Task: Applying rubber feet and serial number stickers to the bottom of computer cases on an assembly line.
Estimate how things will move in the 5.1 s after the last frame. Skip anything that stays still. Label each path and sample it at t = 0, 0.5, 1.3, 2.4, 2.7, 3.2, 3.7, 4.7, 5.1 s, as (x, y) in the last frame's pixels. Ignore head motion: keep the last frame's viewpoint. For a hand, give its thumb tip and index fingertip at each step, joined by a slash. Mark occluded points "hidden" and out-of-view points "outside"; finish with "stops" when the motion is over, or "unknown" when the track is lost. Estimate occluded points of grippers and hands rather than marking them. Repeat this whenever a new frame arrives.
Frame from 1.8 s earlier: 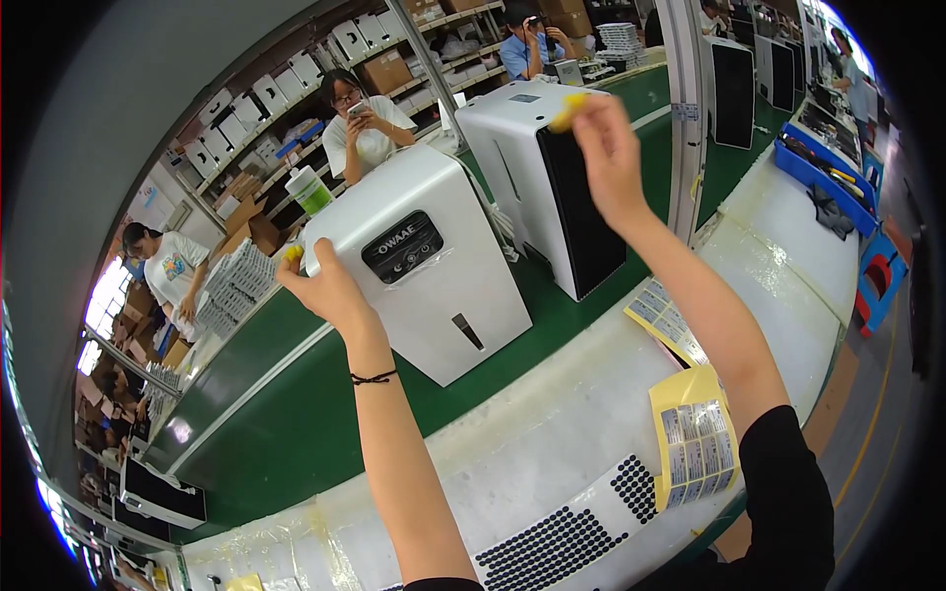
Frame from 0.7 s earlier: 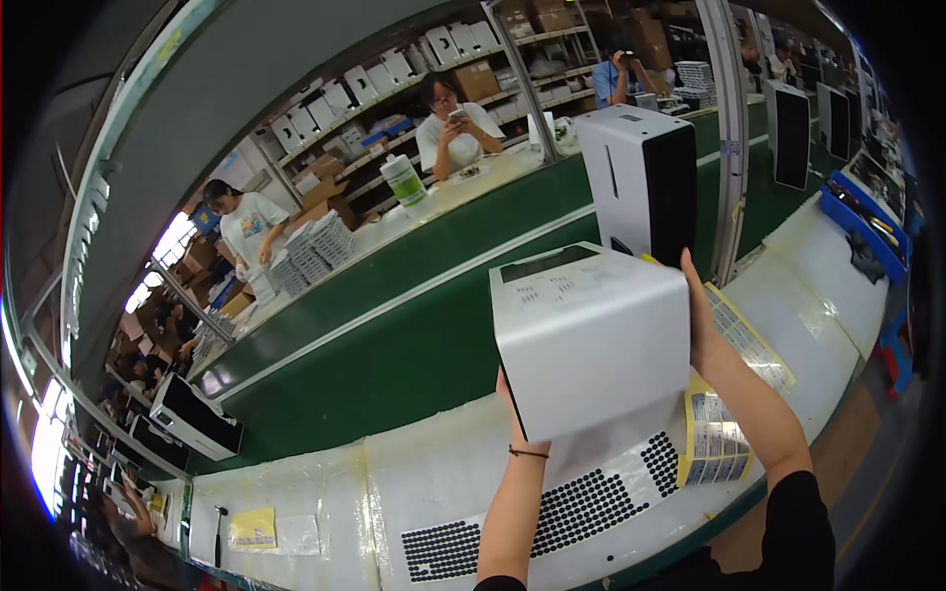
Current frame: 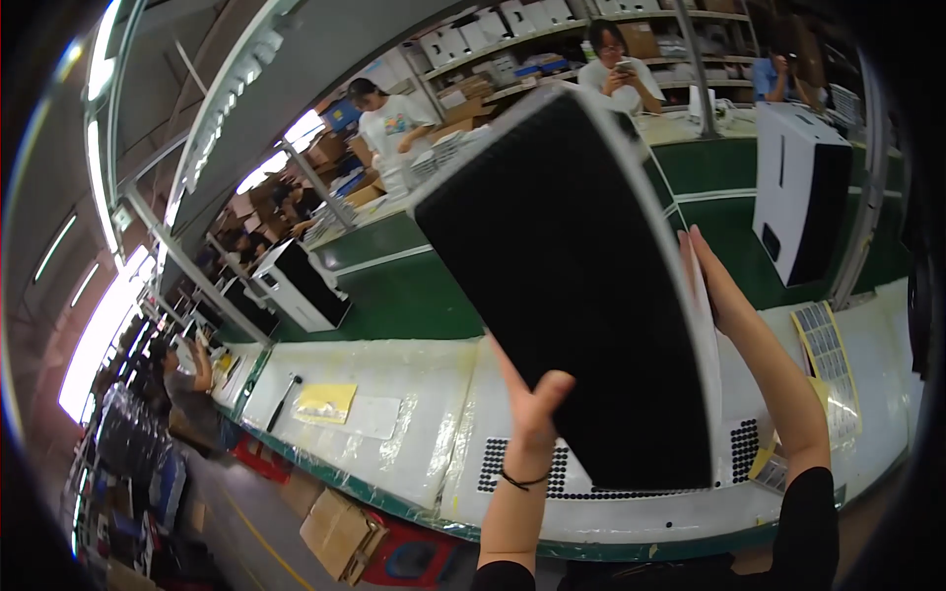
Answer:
white case with black grille: (584, 288) (701, 321) (660, 333) stops
round black rubber foot: hidden hidden hidden hidden (514, 381) (632, 350) (634, 357) (635, 365) (635, 365)
round black rubber foot: hidden hidden hidden hidden (489, 377) (598, 337) (575, 345) (537, 358) (591, 222)
left hand: (566, 379)/(514, 319) (674, 431)/(616, 351) (584, 494)/(585, 478) (528, 454)/(512, 435) (511, 386)/(449, 338) (623, 343)/(598, 273) (616, 388)/(635, 403) (543, 357)/(475, 328) (591, 231)/(564, 189)
right hand: (689, 232)/(669, 239) (608, 332)/(618, 304) (739, 490)/(744, 476) (714, 498)/(708, 489) (709, 500)/(706, 494) (694, 494)/(703, 484) (703, 491)/(711, 482) (773, 357)/(784, 348) (776, 367)/(786, 384)

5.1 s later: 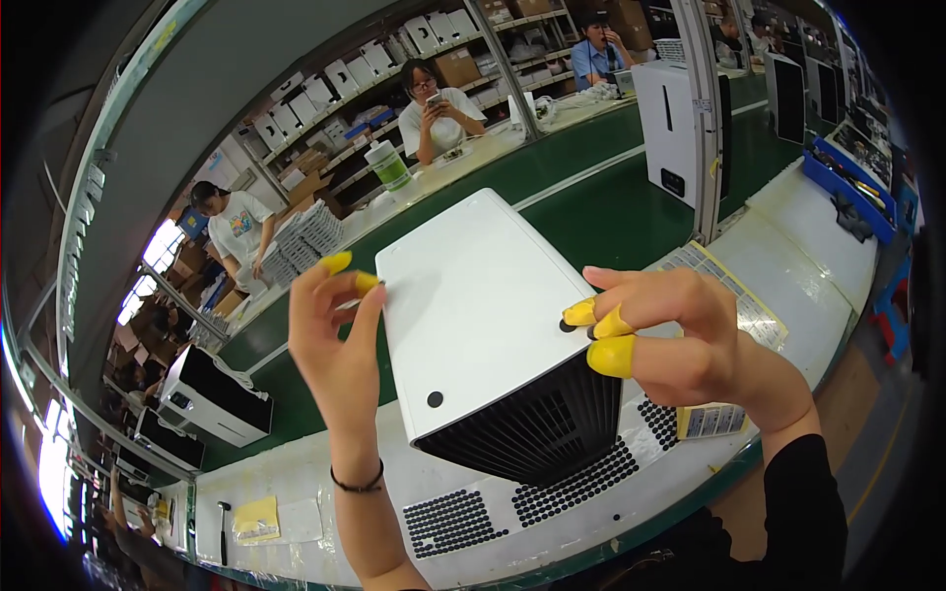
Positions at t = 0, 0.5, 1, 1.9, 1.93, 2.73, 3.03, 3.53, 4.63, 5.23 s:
yellow sheet of silver labels: (711, 418) (711, 418) (711, 418) (711, 418) (711, 418) (711, 418) (711, 418) (711, 418) (720, 383) (717, 371)
round black rubber foot: (380, 284) (390, 248) (392, 250) stops
round black rubber foot: (593, 332) (590, 340) (586, 335) hidden hidden (471, 188) (467, 206) (468, 208) (459, 203) (459, 203)
left hand: (378, 293)/(341, 264) (382, 248)/(367, 230) (382, 254)/(363, 221) (384, 253)/(382, 231) (388, 251)/(387, 229) (391, 257)/(390, 230) (385, 258)/(386, 234) (377, 259)/(385, 236) (717, 447)/(698, 397) (712, 417)/(715, 420)
right hand: (607, 345)/(614, 362) (610, 346)/(622, 362) (610, 343)/(628, 358) (604, 342)/(631, 356) (604, 342)/(631, 355) (475, 192)/(472, 167) (471, 202)/(459, 179) (500, 206)/(479, 200) (744, 383)/(758, 343) (760, 397)/(780, 362)

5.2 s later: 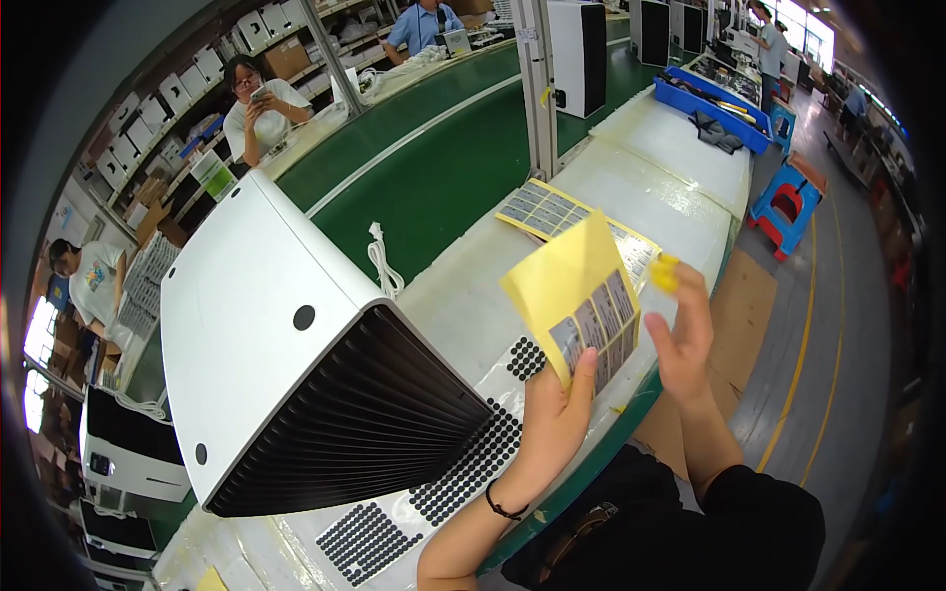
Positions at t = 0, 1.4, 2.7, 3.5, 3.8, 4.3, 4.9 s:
white case with black grille: (310, 366) (310, 366) (310, 366) (309, 351) (314, 371) (382, 444) (391, 430)
yellow sheet of silver labels: (579, 303) (604, 329) (559, 329) (521, 397) stops
silver serial number sticker: hidden (599, 336) (596, 344) (439, 168) (269, 270) (378, 447) (384, 449)
round black rubber foot: (201, 454) (201, 454) (201, 454) (218, 436) (257, 516) outside outside
round black rubber foot: (171, 273) (171, 273) (171, 273) (165, 269) (146, 304) (164, 366) (184, 351)
round black rubber foot: (303, 316) (303, 316) (303, 316) (353, 290) (403, 351) (621, 496) (638, 482)
left hand: (588, 355)/(595, 356) (597, 355)/(610, 350) (541, 326)/(537, 320) (172, 473)/(129, 412) (230, 560)/(143, 456) outside outside/(294, 580)
right hand: (642, 320)/(657, 277) (608, 324)/(611, 318) (612, 343)/(617, 343) (385, 120)/(361, 48) (165, 295)/(144, 212) (240, 552)/(82, 407) (245, 564)/(80, 426)

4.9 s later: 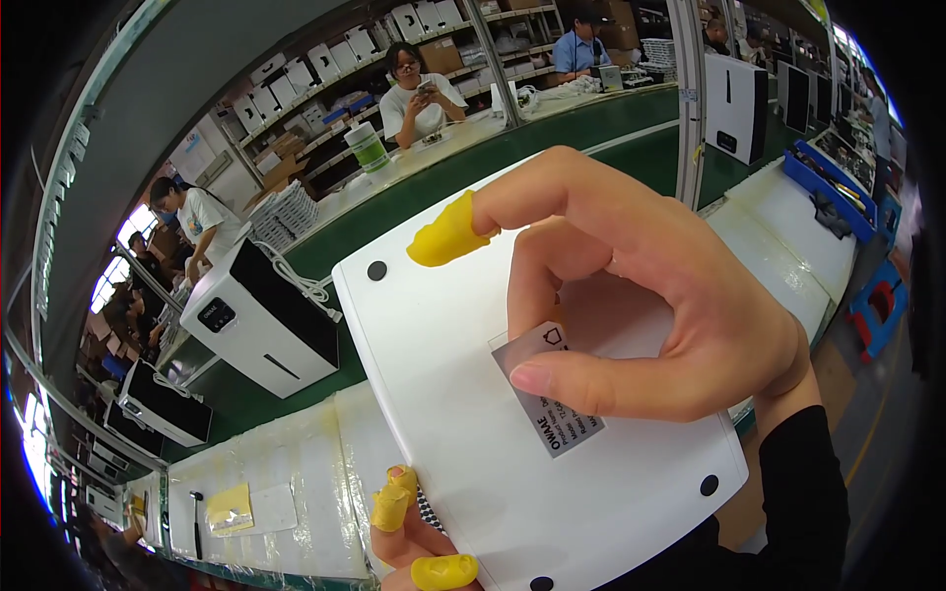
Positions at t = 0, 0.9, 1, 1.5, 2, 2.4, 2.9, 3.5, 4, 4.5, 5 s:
white case with black grille: (517, 399) (504, 367) (501, 325) (449, 299) (437, 268) (411, 224) (455, 193) stops
white case with black grille: (262, 318) (262, 318) (262, 318) (262, 318) (262, 318) (262, 318) (262, 318) (289, 291) (281, 283) (379, 360) (362, 300)
silver serial number sticker: (547, 390) (478, 363) (471, 296) (363, 192) (359, 163) (358, 150) (429, 110) stops
round black rubber foot: (541, 584) (487, 548) (462, 464) (353, 238) (348, 204) (345, 187) hidden hidden hidden hidden hidden
round black rubber foot: (377, 270) (349, 255) (374, 228) hidden hidden hidden hidden hidden hidden hidden hidden
round black rubber foot: (709, 485) (661, 441) (625, 371) (473, 169) hidden hidden hidden hidden hidden hidden hidden
left hand: (427, 528)/(399, 495) (459, 563)/(347, 480) (421, 495)/(332, 407) (351, 373)/(320, 343) (283, 392)/(278, 366) (290, 390)/(286, 363) (270, 320)/(274, 322) (232, 264)/(231, 310) (252, 306)/(242, 328) (280, 379)/(282, 352) (340, 365)/(294, 334)
right hand: (541, 381)/(464, 237) (550, 174)/(533, 122) (604, 217)/(569, 178) (442, 212)/(455, 156) (376, 136)/(396, 128) (392, 171)/(408, 115) (455, 168)/(495, 125) (428, 277)/(421, 253) (378, 251)/(383, 289) (429, 307)/(405, 333) (448, 227)/(427, 248)

